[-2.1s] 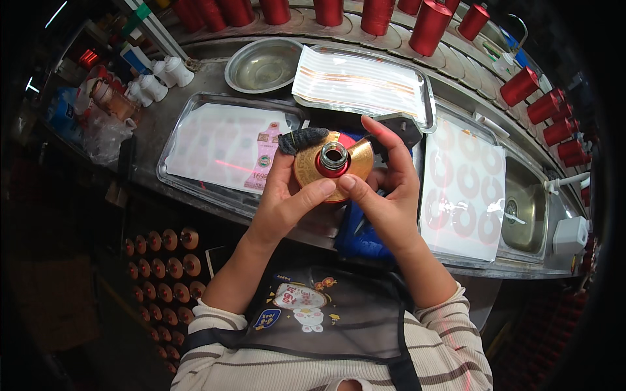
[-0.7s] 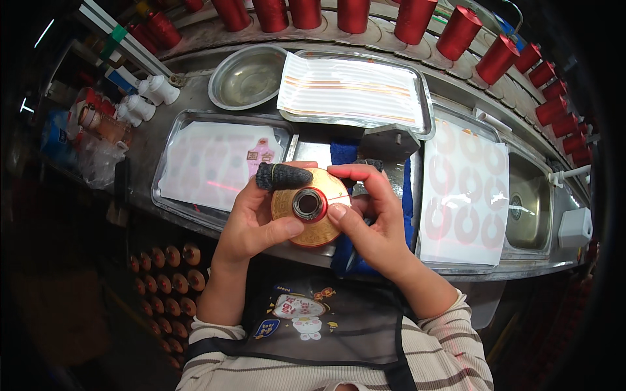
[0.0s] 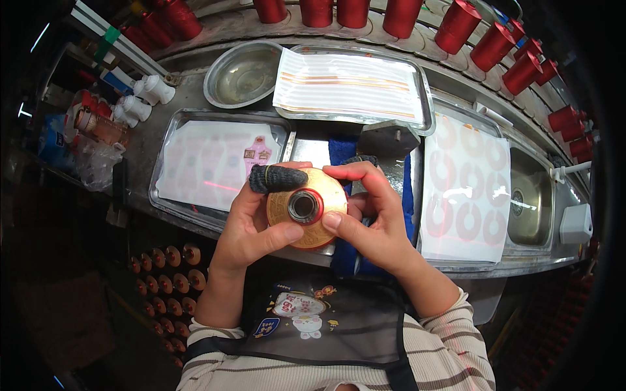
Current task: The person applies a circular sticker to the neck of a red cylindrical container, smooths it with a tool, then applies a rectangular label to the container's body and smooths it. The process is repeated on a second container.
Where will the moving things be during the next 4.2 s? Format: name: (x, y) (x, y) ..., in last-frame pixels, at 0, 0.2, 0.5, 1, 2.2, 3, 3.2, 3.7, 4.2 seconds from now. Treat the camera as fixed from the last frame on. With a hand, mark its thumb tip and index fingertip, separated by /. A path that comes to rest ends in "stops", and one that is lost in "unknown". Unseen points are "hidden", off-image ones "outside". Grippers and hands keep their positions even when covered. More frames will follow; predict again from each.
dark blue squeegee: hidden hidden hidden hidden hidden hidden hidden (383, 211) (377, 190)
left hand: (296, 235)/(298, 175) (296, 235)/(297, 173) (297, 235)/(296, 174) (302, 232)/(296, 170) (302, 236)/(299, 172) (302, 237)/(297, 172) (303, 237)/(300, 171) (307, 246)/(299, 172) (310, 243)/(300, 172)
right hand: (324, 221)/(328, 175) (325, 212)/(326, 174) (328, 204)/(326, 177) (325, 212)/(324, 177) (326, 208)/(327, 179) (326, 209)/(326, 181) (323, 205)/(327, 185) (389, 194)/(390, 168) (367, 181)/(375, 157)

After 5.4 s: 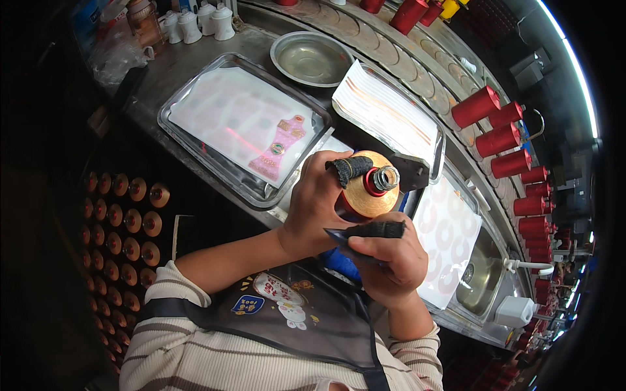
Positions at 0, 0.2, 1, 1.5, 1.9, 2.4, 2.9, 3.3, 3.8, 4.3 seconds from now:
red bottle with gold shoulder: (367, 188) (372, 179) (376, 174) (366, 180) (372, 180) (361, 172) (372, 179) (363, 179) (352, 185) (361, 184)
dark blue squeegee: (354, 241) (369, 212) (392, 203) (395, 211) (397, 208) (400, 210) (345, 226) (377, 215) (409, 183) (414, 188)
left hand: (370, 222)/(358, 164) (379, 212)/(362, 162) (375, 211)/(357, 146) (372, 224)/(357, 146) (376, 219)/(360, 147) (364, 225)/(362, 163) (370, 217)/(356, 159) (374, 213)/(358, 157) (351, 223)/(360, 160) (344, 220)/(357, 154)
right hand: (351, 245)/(352, 240) (363, 220)/(367, 219) (378, 206)/(388, 196) (378, 213)/(392, 205) (378, 212)/(393, 203) (383, 211)/(398, 202) (335, 222)/(340, 214) (369, 228)/(381, 221) (402, 169)/(409, 166) (407, 174)/(413, 170)

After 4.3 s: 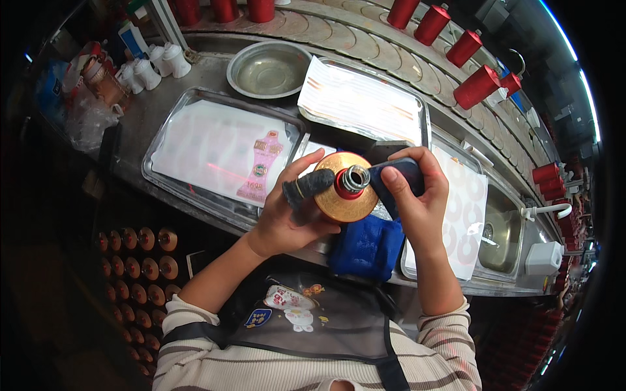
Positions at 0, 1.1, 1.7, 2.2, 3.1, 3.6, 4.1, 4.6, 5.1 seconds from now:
red bottle with gold shoulder: (344, 189) (345, 201) (349, 186) (338, 172) (383, 218) stops
dark blue squeegee: (396, 183) (368, 155) (372, 226) (358, 255) (396, 267) (407, 263) (414, 261) (409, 261) (409, 257)
pink and gold 1698 label decal: (260, 167) (260, 167) (260, 167) (260, 167) (260, 167) (260, 167) (248, 163) (241, 139) (264, 80)
left hand: (337, 228)/(330, 163) (346, 242)/(340, 162) (364, 211)/(337, 165) (352, 205)/(331, 150) (406, 224)/(368, 158) (244, 143)/(224, 120) (248, 143)/(233, 114) (241, 117)/(232, 106) (256, 52)/(251, 46)
right hand: (384, 171)/(391, 164) (351, 161)/(358, 148) (372, 231)/(369, 226) (358, 257)/(363, 238) (376, 281)/(404, 216) (403, 250)/(414, 213) (405, 247)/(414, 214) (402, 245)/(412, 213) (401, 247)/(409, 218)

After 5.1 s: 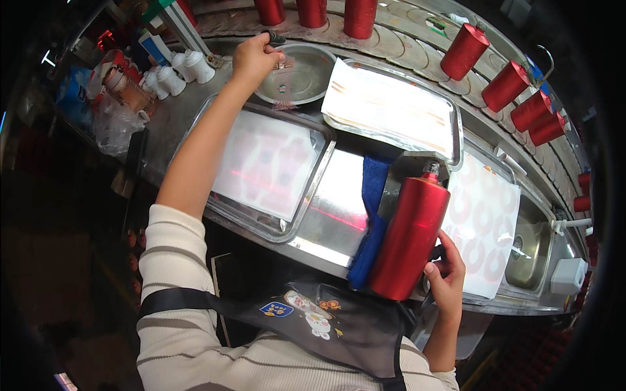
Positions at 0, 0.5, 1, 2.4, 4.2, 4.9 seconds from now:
dark blue squeegee: (432, 274) (429, 288) hidden hidden (429, 299) (430, 295)
pink and gold 1698 label decal: (284, 86) (306, 79) (441, 307) (415, 243) (417, 249) (416, 249)
left hand: (278, 57)/(272, 50) (278, 64)/(270, 61) (370, 250)/(398, 234) (391, 284)/(416, 231) (391, 273)/(413, 211) (394, 279)/(410, 206)
right hand: (424, 264)/(436, 232) (393, 311)/(430, 246) (402, 289)/(428, 236) (400, 269)/(425, 215) (404, 272)/(430, 213) (405, 270)/(438, 204)

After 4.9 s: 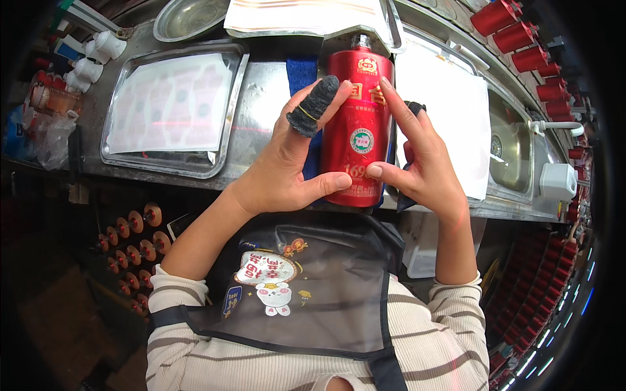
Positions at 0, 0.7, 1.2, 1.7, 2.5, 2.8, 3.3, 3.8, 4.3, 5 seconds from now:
dark blue squeegee: (406, 198) (406, 197) (405, 203) (425, 176) (391, 97) (404, 63) (383, 151) (394, 194) (420, 100) (337, 217)
pink and gold 1698 label decal: (362, 132) (361, 131) (365, 132) (365, 130) (369, 138) (369, 133) (363, 130) (361, 130) (358, 136) (380, 134)
left hand: (351, 186)/(342, 89) (349, 184)/(342, 86) (343, 188)/(342, 88) (343, 191)/(326, 86) (353, 204)/(330, 98) (351, 199)/(327, 94) (321, 188)/(293, 105) (345, 184)/(313, 120) (345, 193)/(310, 125) (346, 197)/(323, 130)
right hand: (364, 174)/(382, 86) (362, 173)/(379, 83) (360, 195)/(375, 91) (404, 134)/(404, 89) (386, 91)/(390, 72) (394, 66)/(395, 49) (376, 153)/(371, 142) (388, 184)/(405, 181) (415, 91)/(427, 89) (347, 228)/(337, 219)

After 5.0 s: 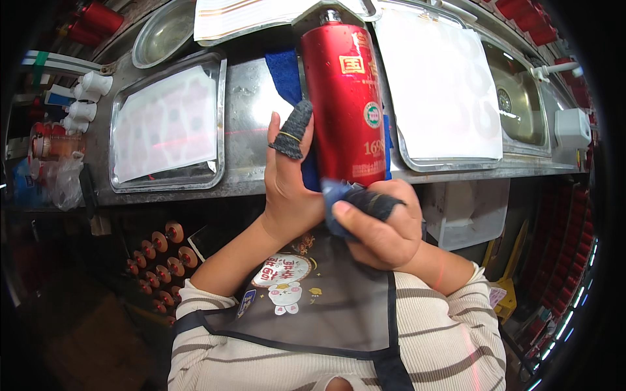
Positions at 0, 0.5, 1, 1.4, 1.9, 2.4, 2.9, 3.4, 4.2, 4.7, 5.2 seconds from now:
red bottle with gold shoulder: (344, 103) (345, 102) (349, 108) (345, 110) (344, 112) (346, 111) (340, 106) (332, 107) (340, 105) (344, 107) (345, 108)
dark blue squeegee: (339, 203) (351, 203) (379, 111) (368, 99) (394, 75) (378, 53) (347, 209) (404, 177) (390, 200) (382, 211) (415, 150)
pink and gold 1698 label decal: (370, 108) (370, 105) (368, 112) (359, 118) (354, 117) (356, 115) (351, 109) (338, 110) (367, 109) (372, 112) (374, 112)
left hand: (350, 180)/(311, 116) (358, 178)/(309, 109) (361, 179)/(318, 113) (355, 191)/(307, 115) (343, 99)/(326, 97) (334, 106)/(324, 98) (307, 154)/(296, 114) (320, 177)/(303, 125) (333, 176)/(339, 130) (328, 188)/(333, 166) (205, 16)/(180, 22)
right hand: (353, 213)/(338, 205) (372, 213)/(355, 204) (374, 114)/(369, 105) (382, 106)/(370, 92) (382, 70)/(397, 64) (363, 52)/(376, 42) (368, 214)/(360, 205) (394, 171)/(405, 170) (387, 199)/(394, 187) (381, 211)/(384, 207) (412, 147)/(419, 131)

